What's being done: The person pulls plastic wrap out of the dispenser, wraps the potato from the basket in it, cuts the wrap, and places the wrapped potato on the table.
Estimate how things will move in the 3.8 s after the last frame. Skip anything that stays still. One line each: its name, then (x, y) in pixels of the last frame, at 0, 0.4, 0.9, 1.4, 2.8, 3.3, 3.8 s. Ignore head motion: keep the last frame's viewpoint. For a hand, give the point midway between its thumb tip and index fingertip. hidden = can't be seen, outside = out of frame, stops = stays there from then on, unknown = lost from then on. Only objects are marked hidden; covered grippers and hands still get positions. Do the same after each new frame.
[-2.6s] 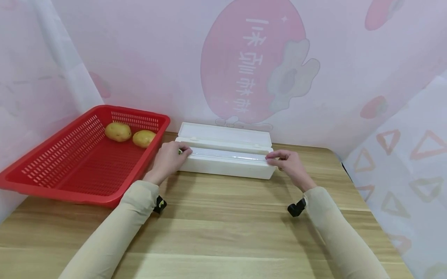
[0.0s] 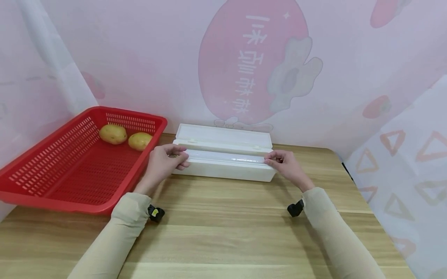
clear plastic wrap: (226, 158) (225, 158) (229, 156) (237, 151) (241, 138) (242, 135) (243, 129)
left hand: (180, 153) (180, 153) (184, 150) (191, 145) (195, 114) (195, 110) (195, 99)
right hand: (256, 161) (256, 159) (259, 155) (268, 148) (279, 134) (281, 128) (284, 117)

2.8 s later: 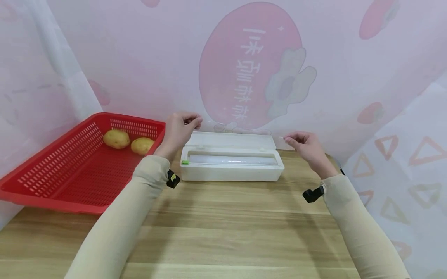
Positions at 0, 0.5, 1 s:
left hand: (194, 120) (194, 116) (194, 106)
right hand: (275, 139) (277, 134) (280, 123)

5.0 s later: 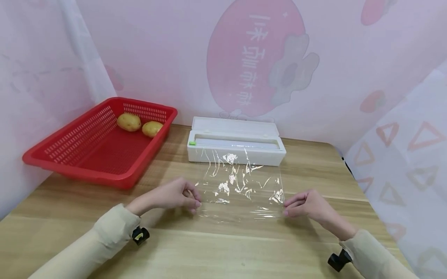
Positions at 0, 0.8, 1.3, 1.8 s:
left hand: (191, 204) (188, 205) (197, 175) (200, 118)

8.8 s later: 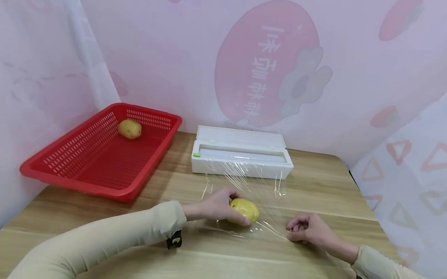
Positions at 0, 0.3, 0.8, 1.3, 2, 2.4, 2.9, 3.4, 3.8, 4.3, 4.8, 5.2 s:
yellow potato: (242, 211) (243, 216) (241, 220) (240, 219) (240, 219) (240, 219) (240, 219) (240, 219) (241, 220) (242, 219) (243, 216) (241, 211)
left hand: (237, 211) (238, 217) (233, 218) (201, 231) (194, 234) (191, 233) (194, 232) (203, 218) (228, 222) (233, 219) (233, 214) (233, 213)
right hand: (279, 231) (279, 231) (281, 230) (273, 234) (274, 237) (275, 236) (276, 235) (276, 234) (277, 235) (277, 229) (269, 216) (247, 218)

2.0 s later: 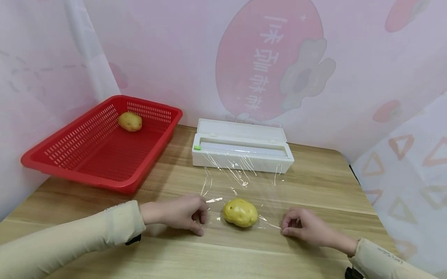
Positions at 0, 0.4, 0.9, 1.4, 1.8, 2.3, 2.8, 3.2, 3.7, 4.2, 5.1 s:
clear plastic wrap: (244, 194) (244, 193) (243, 193) (243, 193) (243, 193) (243, 192) (243, 186) (243, 183) (242, 179) (243, 176) (241, 171)
yellow potato: (240, 212) (240, 212) (240, 212) (240, 212) (241, 213) (242, 213) (243, 209) (241, 205) (240, 201) (243, 195) (237, 187)
left hand: (194, 227) (192, 226) (194, 224) (203, 211) (228, 215) (233, 212) (233, 207) (233, 207) (232, 197) (232, 199) (228, 182)
right hand: (274, 230) (274, 230) (276, 228) (276, 228) (276, 228) (276, 222) (269, 209) (247, 212) (238, 201) (240, 192) (236, 191)

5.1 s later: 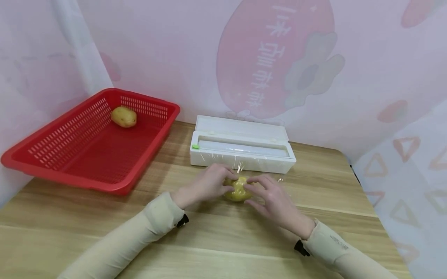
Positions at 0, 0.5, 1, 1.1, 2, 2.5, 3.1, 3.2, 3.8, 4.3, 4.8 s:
yellow potato: (237, 189) (238, 186) (237, 182) (237, 182) (241, 183) (240, 183) (239, 182) (238, 182) (238, 181) (238, 180) (238, 177)
right hand: (236, 194) (236, 186) (231, 183) (231, 183) (237, 183) (235, 182) (236, 179) (237, 178) (233, 183) (232, 181) (231, 179)

